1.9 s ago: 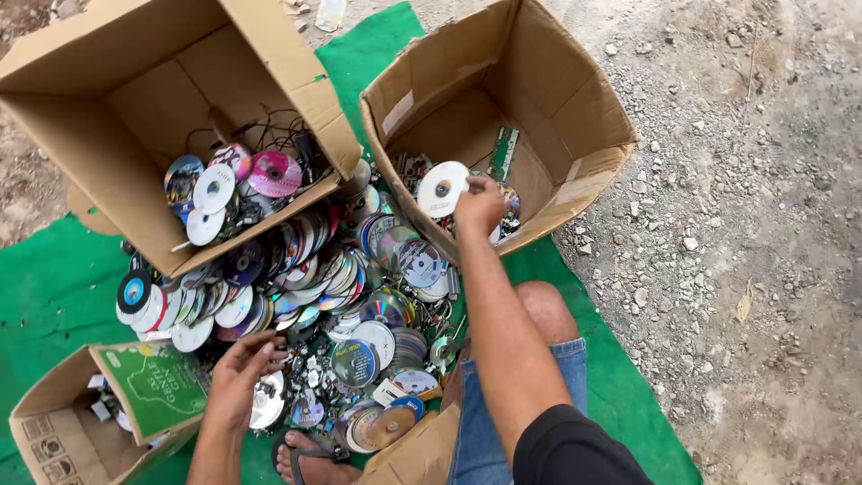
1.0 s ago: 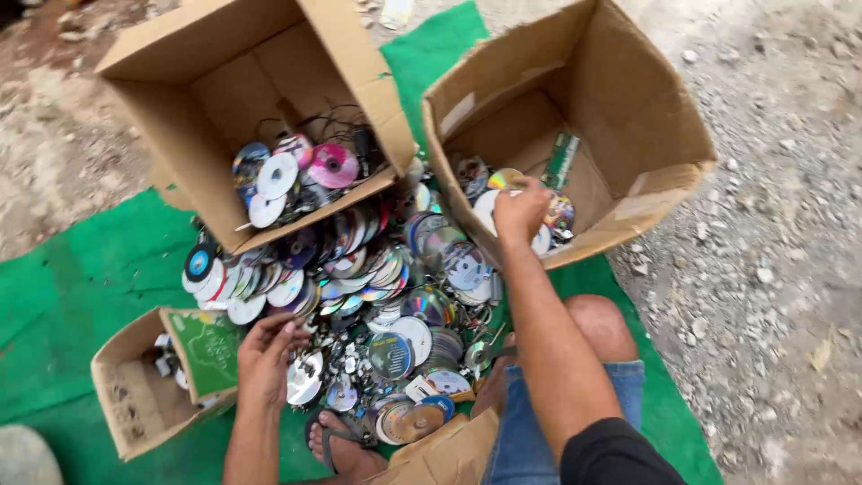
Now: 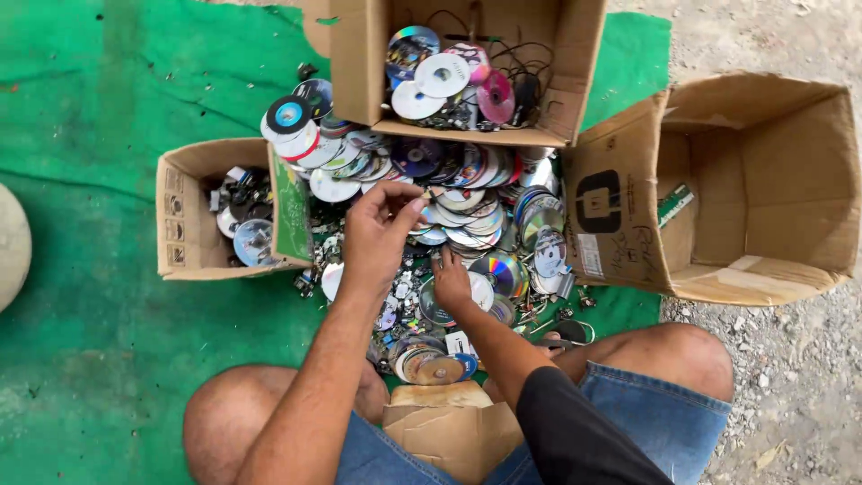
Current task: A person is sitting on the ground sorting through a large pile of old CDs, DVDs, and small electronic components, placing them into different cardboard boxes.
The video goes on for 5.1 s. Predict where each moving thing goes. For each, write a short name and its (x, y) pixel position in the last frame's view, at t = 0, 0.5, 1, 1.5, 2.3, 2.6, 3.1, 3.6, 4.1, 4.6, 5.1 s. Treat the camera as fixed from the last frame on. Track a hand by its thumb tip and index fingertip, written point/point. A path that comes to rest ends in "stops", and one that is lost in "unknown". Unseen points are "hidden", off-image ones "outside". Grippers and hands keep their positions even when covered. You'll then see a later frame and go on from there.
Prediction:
small circuit board with metal connectors: hidden hidden hidden (475, 236) (476, 216) (484, 215) (481, 210) (473, 204) (453, 131) (469, 121) hidden
left hand: (425, 200)/(420, 191) (432, 200)/(432, 190) (430, 193)/(431, 184) (464, 234)/(470, 210) (468, 217)/(465, 200) (469, 214)/(472, 222) (468, 213)/(474, 226) (449, 205)/(454, 217) (446, 138)/(450, 147) (472, 125)/(463, 125) (439, 197)/(450, 194)
right hand: (440, 278)/(434, 262) (433, 277)/(426, 277) (419, 273)/(413, 266) (481, 245)/(483, 216) (486, 225)/(494, 200) (494, 216)/(495, 212) (507, 206)/(497, 225) (503, 206)/(494, 205) (455, 278)/(456, 260) (459, 282)/(459, 263) (461, 297)/(460, 284)

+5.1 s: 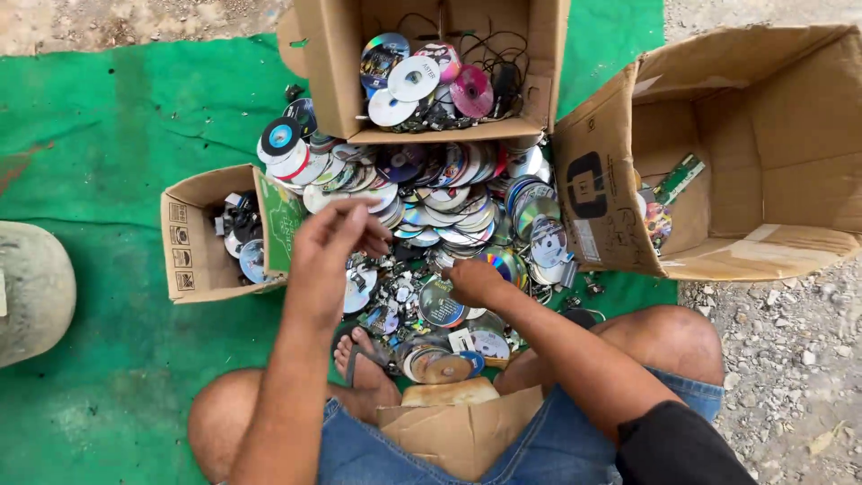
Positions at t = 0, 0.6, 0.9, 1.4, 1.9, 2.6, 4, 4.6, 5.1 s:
dark blue-green Aerobic Rhythm CD: (442, 302) (442, 302) (439, 301) (431, 271) (414, 208) (423, 217) (435, 211) (423, 205) (177, 194)
left hand: (362, 207)/(380, 202) (380, 221)/(387, 217) (374, 213)/(380, 209) (384, 212)/(389, 211) (396, 223)/(389, 201) (400, 225)/(399, 203) (395, 220)/(409, 199) (392, 219)/(399, 229) (177, 227)/(177, 236)
right hand: (449, 296)/(448, 283) (454, 331)/(427, 300) (444, 312)/(432, 303) (480, 261)/(478, 270) (464, 228)/(439, 234) (459, 214)/(455, 186) (471, 202)/(463, 198) (473, 200)/(464, 182) (444, 227)/(429, 211)

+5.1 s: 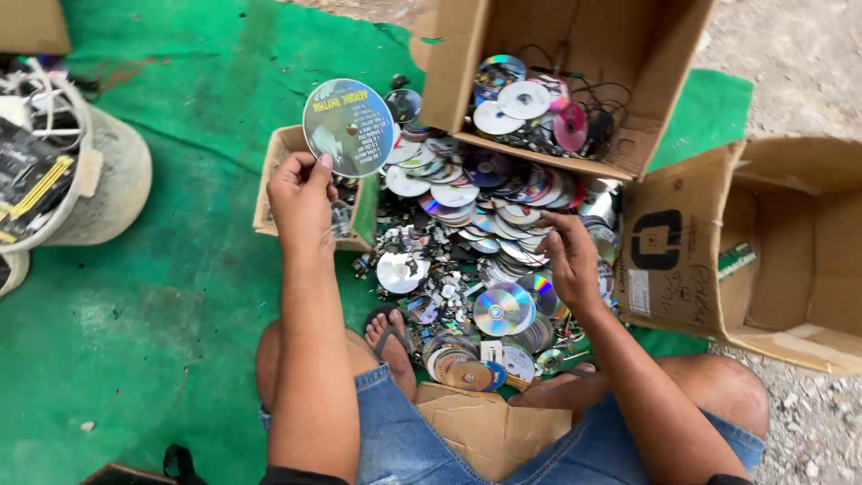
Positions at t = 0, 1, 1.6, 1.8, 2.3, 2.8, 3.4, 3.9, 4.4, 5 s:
dark blue-green Aerobic Rhythm CD: (350, 128) (339, 182) (346, 181) stops
white DVD with purple underside: (497, 311) (497, 311) (497, 311) (497, 311) (497, 311) (516, 305) (543, 296) (560, 232) (567, 219) (567, 228)
left hand: (326, 158)/(325, 165) (343, 200)/(342, 199) (490, 129)/(466, 74) (578, 292)/(582, 246) (545, 270)/(548, 262) (530, 249)/(534, 240) (531, 251)/(534, 245) (530, 227)/(518, 210) (509, 222)/(514, 203) (507, 225)/(512, 211)
right hand: (557, 231)/(544, 212) (533, 255)/(524, 245) (514, 333)/(501, 305) (504, 320)/(491, 303) (509, 301)/(500, 290) (504, 298)/(491, 282) (500, 311)/(498, 312) (587, 251)/(583, 255) (574, 242)/(576, 245) (578, 242)/(592, 211)

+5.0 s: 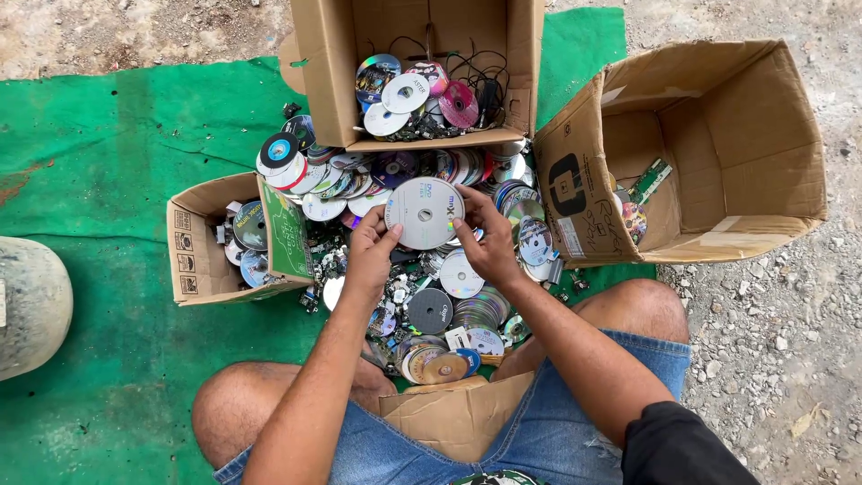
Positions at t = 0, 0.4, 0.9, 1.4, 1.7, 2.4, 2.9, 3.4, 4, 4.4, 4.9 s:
white DVD with purple underside: (424, 214) (423, 213) (418, 214) (421, 216) (420, 215) (455, 176) (462, 129) (485, 105) stops
small dark circuit board with round motor: hidden hidden hidden hidden hidden hidden hidden hidden hidden (405, 268) (414, 229)
left hand: (399, 223)/(400, 208) (400, 223)/(400, 207) (374, 211)/(382, 176) (378, 218)/(392, 188) (375, 218)/(387, 192) (418, 241)/(427, 233) (423, 249)/(426, 242) (379, 227)/(387, 220) (349, 227)/(358, 215) (350, 222)/(358, 209) (410, 234)/(407, 215)
right hand: (462, 219)/(463, 186) (460, 218)/(462, 186) (452, 221)/(451, 228) (449, 223)/(446, 228) (448, 224)/(445, 227) (473, 196)/(475, 188) (477, 149)/(470, 157) (402, 303)/(400, 302) (395, 306)/(391, 300) (402, 283)/(403, 263) (420, 237)/(425, 214)

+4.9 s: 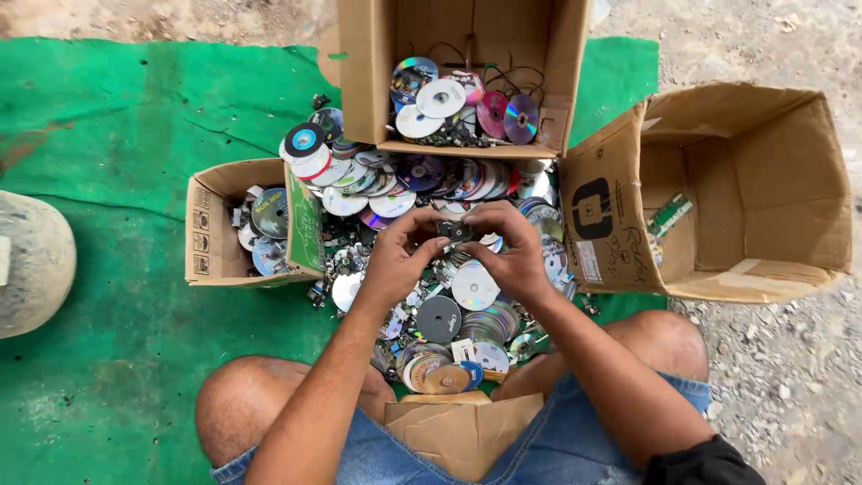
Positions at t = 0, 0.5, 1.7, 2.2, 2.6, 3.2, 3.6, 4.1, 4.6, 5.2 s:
small dark circuit board with round motor: (454, 233) (455, 226) (455, 217) (457, 224) (461, 226) (452, 218) (456, 230) (680, 184) (625, 226) (629, 228)
left hand: (448, 237)/(447, 218) (447, 237)/(439, 220) (453, 235)/(442, 233) (448, 233)/(452, 255) (456, 234)/(461, 256) (439, 223)/(451, 199) (439, 228)/(447, 212) (455, 250)/(454, 238) (442, 271)/(439, 263) (458, 254)/(458, 243)
right hand: (459, 242)/(468, 220) (463, 228)/(471, 209) (463, 225)/(462, 200) (465, 223)/(464, 201) (471, 219)/(466, 196) (458, 231)/(460, 225) (456, 239)/(461, 215) (676, 189)/(680, 177) (631, 226)/(628, 225) (637, 179)/(640, 170)

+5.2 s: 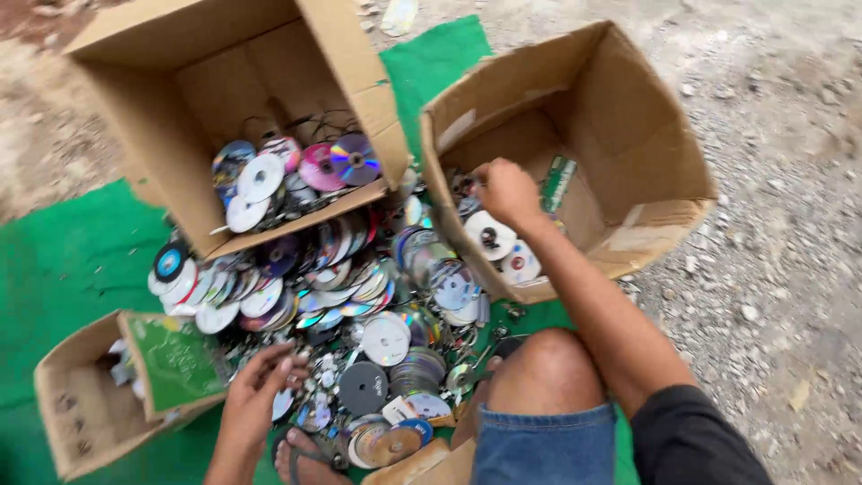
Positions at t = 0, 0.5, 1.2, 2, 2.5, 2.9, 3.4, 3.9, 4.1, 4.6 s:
small green circuit board: hidden hidden hidden (248, 362) (244, 359) (244, 348) (244, 350) (228, 363) (234, 360) (238, 360)
left hand: (288, 364)/(293, 345) (201, 359)/(208, 344) (96, 394)/(97, 384) (252, 369)/(240, 343) (238, 375)/(235, 354) (232, 374)/(229, 346) (235, 369)/(227, 347) (219, 377)/(207, 361) (223, 379)/(207, 361) (229, 377)/(213, 360)
right hand: (472, 189)/(474, 176) (343, 292)/(345, 292) (322, 377)/(308, 360) (246, 384)/(224, 345) (254, 364)/(250, 339) (264, 345)/(264, 322) (260, 346)/(258, 326) (244, 362)/(242, 351) (256, 354)/(257, 345) (255, 353)/(249, 335)

